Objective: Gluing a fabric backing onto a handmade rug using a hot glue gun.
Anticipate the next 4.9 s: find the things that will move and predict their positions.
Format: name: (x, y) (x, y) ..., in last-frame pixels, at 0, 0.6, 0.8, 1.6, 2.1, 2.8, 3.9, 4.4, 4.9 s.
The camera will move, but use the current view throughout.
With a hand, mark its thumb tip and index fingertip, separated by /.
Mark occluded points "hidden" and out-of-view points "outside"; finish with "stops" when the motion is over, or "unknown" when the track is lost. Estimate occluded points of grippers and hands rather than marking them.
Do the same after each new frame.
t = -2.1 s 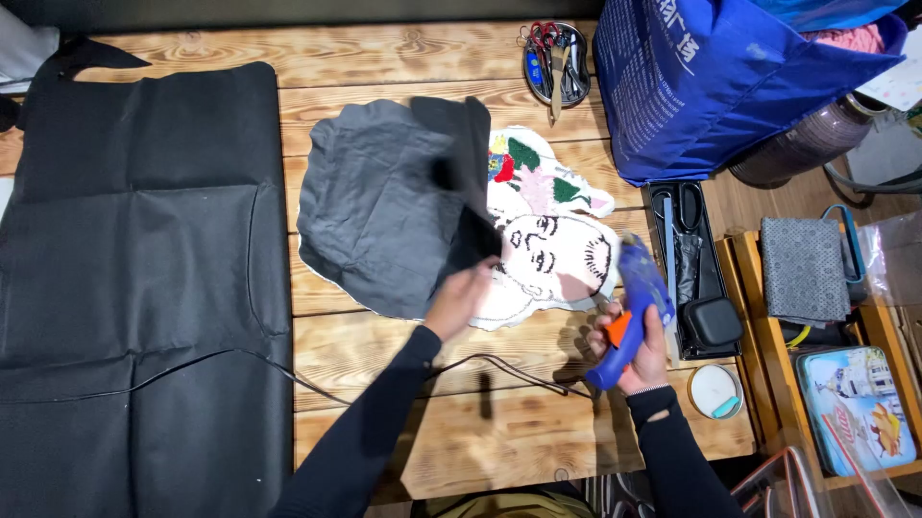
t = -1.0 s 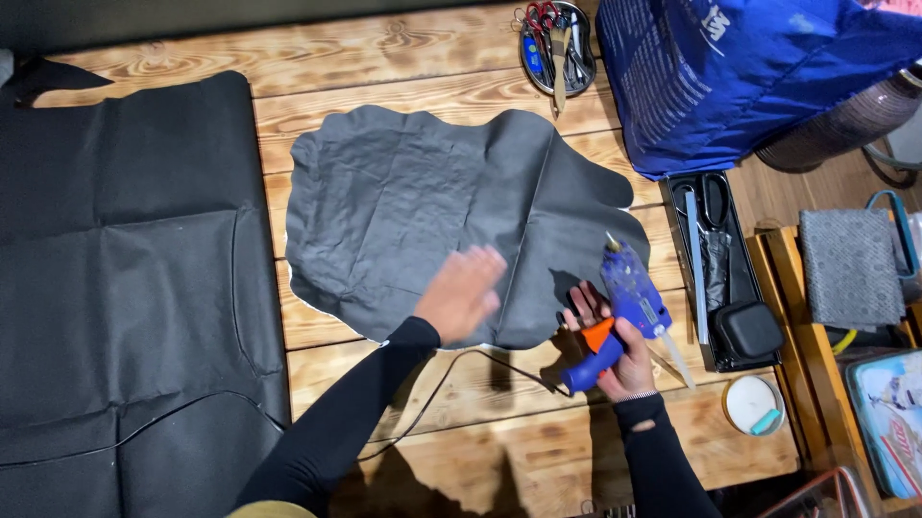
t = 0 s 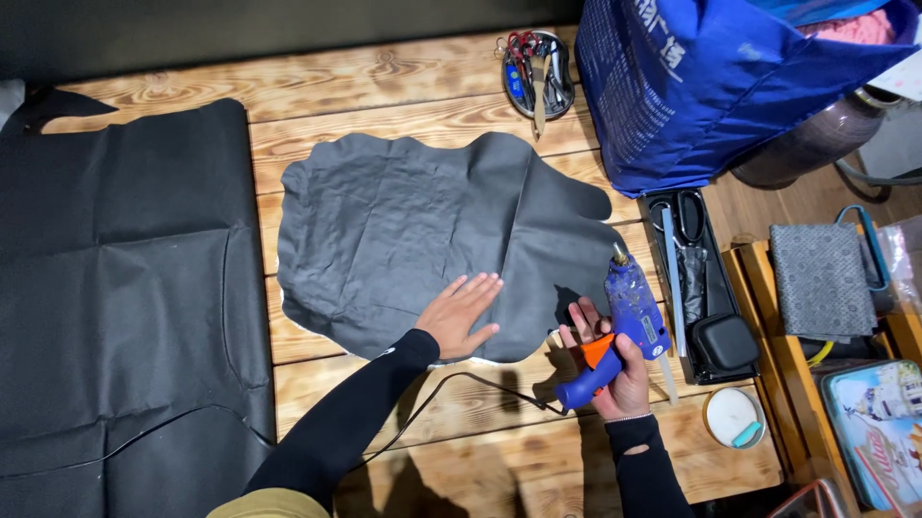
blue hot glue gun: (628, 321) (632, 307) (628, 305) (607, 264) (610, 264) (605, 274) (604, 276) (604, 270) (605, 265)
left hand: (495, 324)/(498, 279) (513, 326)/(513, 280) (493, 275)/(479, 233) (515, 210)/(512, 173) (528, 184)/(516, 148) (528, 176)/(525, 143) (543, 181)/(520, 138) (522, 192)/(529, 159) (505, 214)/(495, 177)
right hand: (620, 336)/(605, 333) (622, 324)/(606, 323) (620, 322)/(605, 320) (594, 278)/(583, 274) (597, 276)/(586, 261) (592, 284)/(577, 273) (595, 287)/(580, 283) (595, 280)/(582, 274) (593, 278)/(579, 270)

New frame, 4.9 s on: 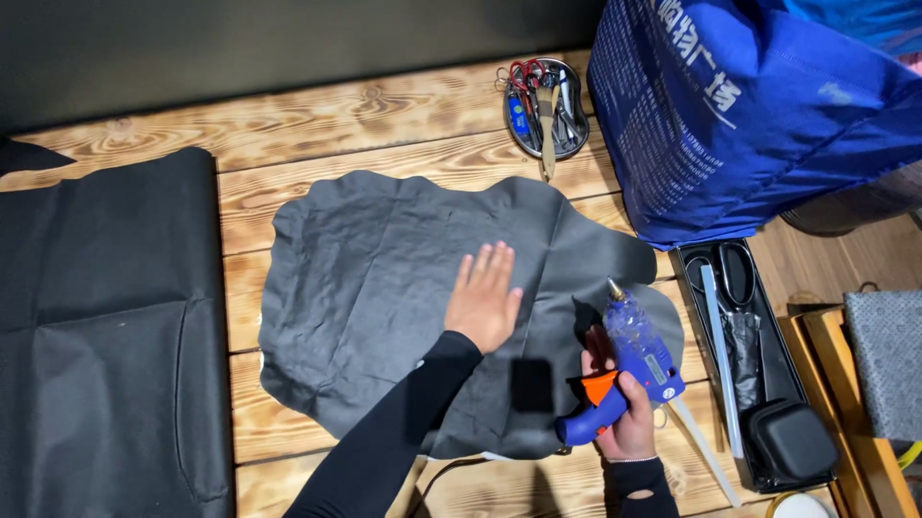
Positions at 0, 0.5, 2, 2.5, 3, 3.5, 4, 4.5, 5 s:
blue hot glue gun: (637, 355) (649, 363) (660, 392) (739, 451) (767, 464) (696, 451) (639, 460) (611, 469) (603, 466)
cut-out dark gray backing fabric: (452, 309) (452, 309) (452, 309) (452, 309) (449, 316) (412, 310) (402, 309) (398, 299) (399, 294)
left hand: (515, 292)/(503, 249) (415, 349)/(397, 305) (496, 350)/(510, 313) (617, 448)/(610, 373) (577, 364)/(562, 366) (422, 354)/(417, 351) (392, 369)/(392, 372) (388, 361)/(382, 362) (389, 358)/(382, 354)
right hand: (624, 373)/(605, 358) (634, 378)/(617, 372) (645, 412)/(628, 406) (715, 466)/(694, 453) (747, 485)/(717, 458) (680, 476)/(651, 461) (632, 481)/(614, 474) (609, 477)/(597, 493) (598, 478)/(593, 488)

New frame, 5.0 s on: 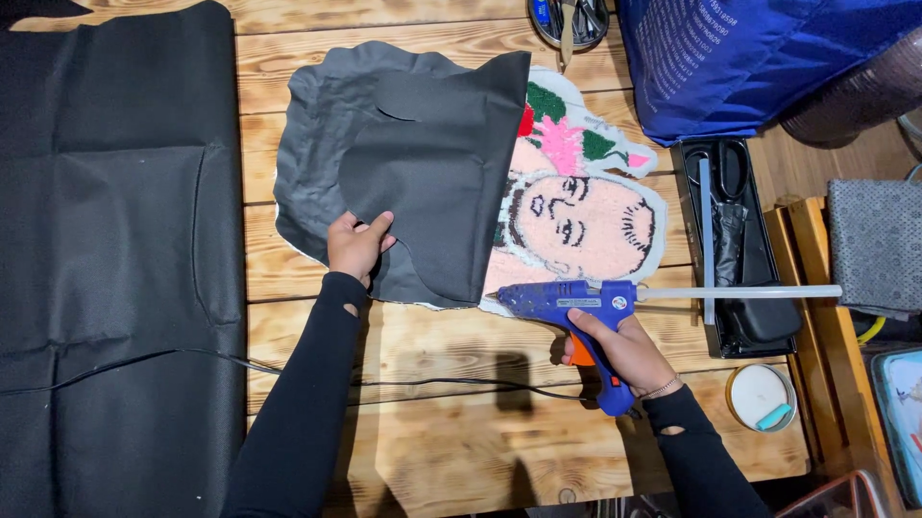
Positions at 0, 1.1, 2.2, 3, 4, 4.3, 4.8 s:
blue hot glue gun: (579, 305) (576, 288) (583, 293) (585, 298) (580, 245) (594, 244) (587, 234)
right hand: (574, 313)/(568, 326) (567, 297)/(568, 306) (573, 303)/(579, 308) (577, 308)/(584, 309) (569, 255)/(577, 272) (587, 255)/(579, 258) (578, 247)/(584, 264)

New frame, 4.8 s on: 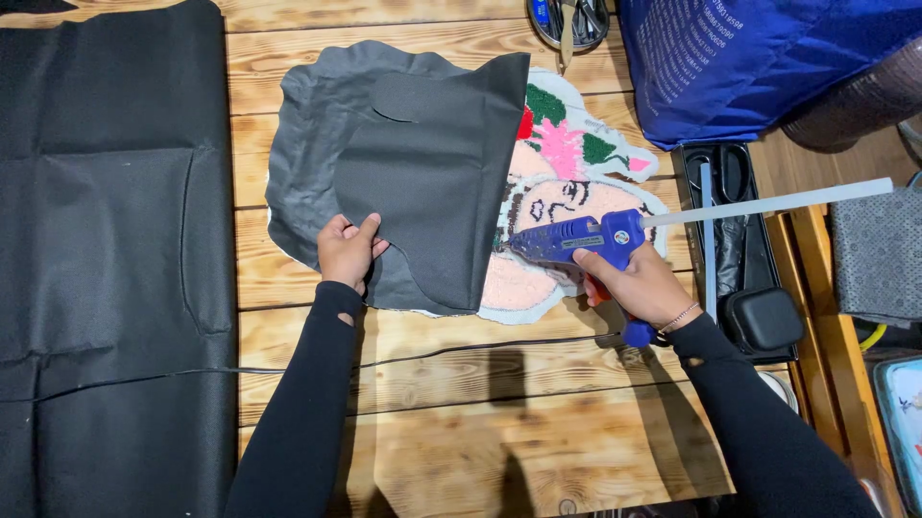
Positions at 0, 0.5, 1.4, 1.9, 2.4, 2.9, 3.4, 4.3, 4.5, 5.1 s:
blue hot glue gun: (588, 242) (586, 222) (587, 190) (585, 169) (586, 149) (597, 135) (579, 166) (573, 198) (574, 204) (617, 128)
right hand: (579, 255)/(585, 271) (574, 233)/(586, 250) (575, 202)/(589, 234) (571, 181)/(589, 216) (573, 158)/(587, 186) (585, 145)/(584, 154) (569, 179)/(576, 198) (564, 212)/(582, 234) (567, 219)/(583, 241) (604, 135)/(598, 147)

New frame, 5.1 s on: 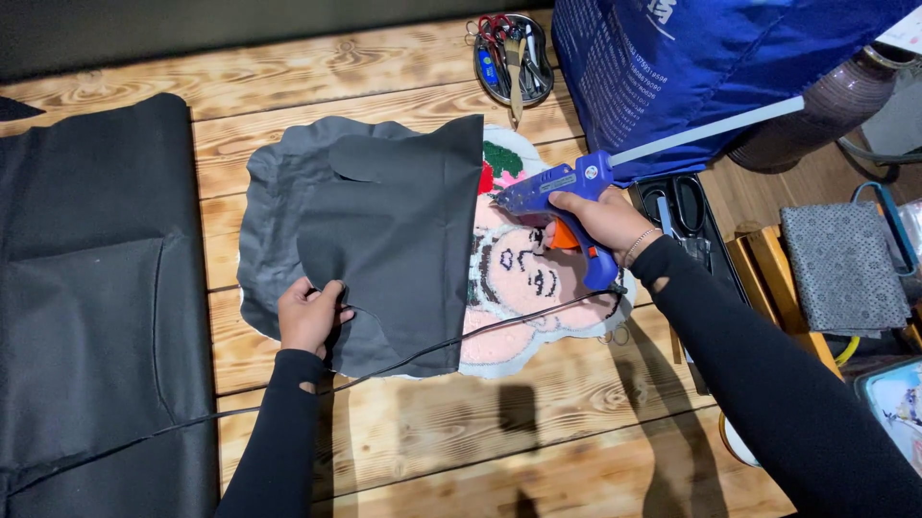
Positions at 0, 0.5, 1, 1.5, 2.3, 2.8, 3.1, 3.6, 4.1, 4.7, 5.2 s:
blue hot glue gun: (565, 189) (551, 193) (549, 164) (546, 158) (547, 128) (542, 123) (548, 124) (548, 134) (549, 148) (549, 169) (560, 165)
right hand: (553, 197)/(550, 206) (542, 202)/(545, 221) (538, 175)/(543, 193) (535, 169)/(543, 185) (533, 138)/(541, 163) (530, 133)/(539, 158) (536, 135)/(544, 159) (535, 145)/(545, 168) (538, 159)/(550, 182) (539, 181)/(560, 207) (554, 175)/(547, 185)

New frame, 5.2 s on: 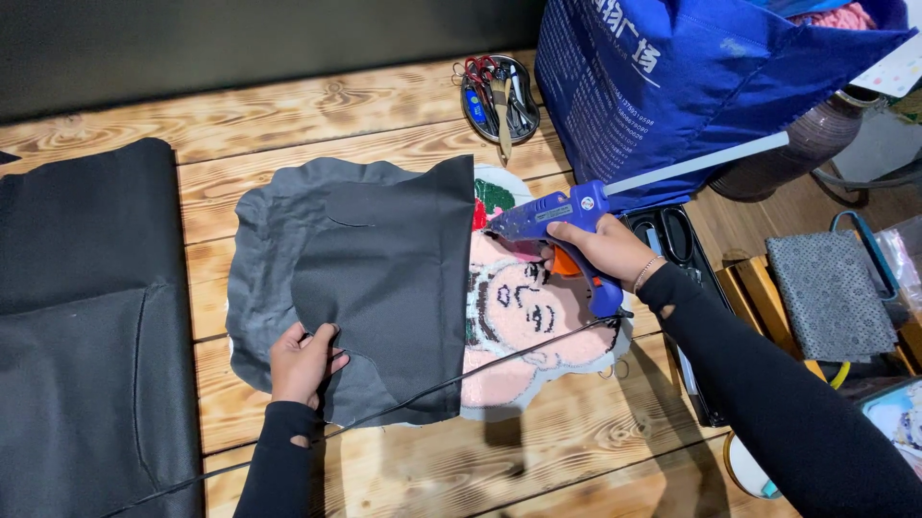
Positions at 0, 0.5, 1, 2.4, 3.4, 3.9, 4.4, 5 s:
blue hot glue gun: (558, 217) (547, 217) (551, 242) (557, 298) (569, 347) (570, 349) (570, 377) (553, 390)
right hand: (553, 227)/(545, 235) (538, 226)/(549, 259) (542, 252)/(561, 280) (550, 311)/(576, 340) (568, 361)/(562, 370) (565, 363)/(568, 374) (568, 392)/(580, 401) (550, 406)/(564, 415)

